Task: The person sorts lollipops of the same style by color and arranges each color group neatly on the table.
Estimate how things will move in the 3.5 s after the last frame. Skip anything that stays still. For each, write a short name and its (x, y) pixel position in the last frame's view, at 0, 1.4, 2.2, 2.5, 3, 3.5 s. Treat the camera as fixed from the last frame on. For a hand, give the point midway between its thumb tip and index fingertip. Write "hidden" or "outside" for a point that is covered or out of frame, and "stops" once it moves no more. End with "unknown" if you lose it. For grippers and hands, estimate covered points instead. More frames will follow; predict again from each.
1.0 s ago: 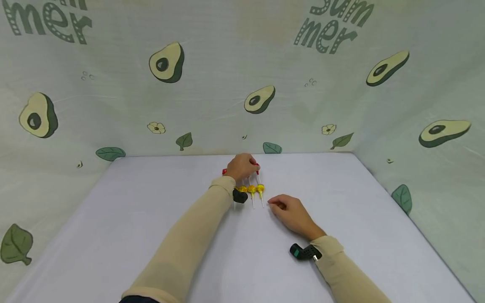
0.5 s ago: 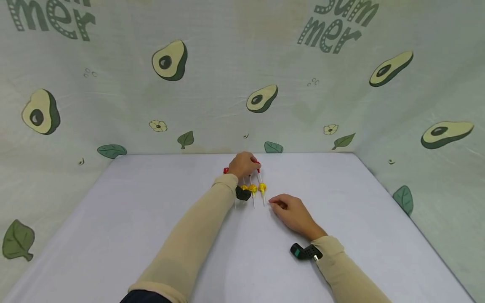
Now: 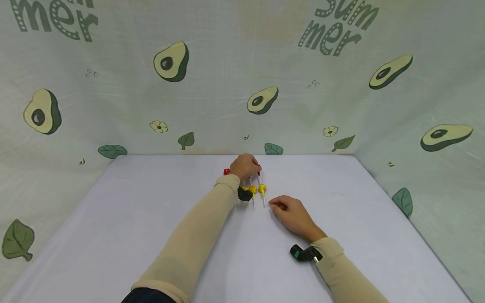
left hand: (260, 169) (256, 165) (239, 177) (234, 179) (226, 188) (216, 194)

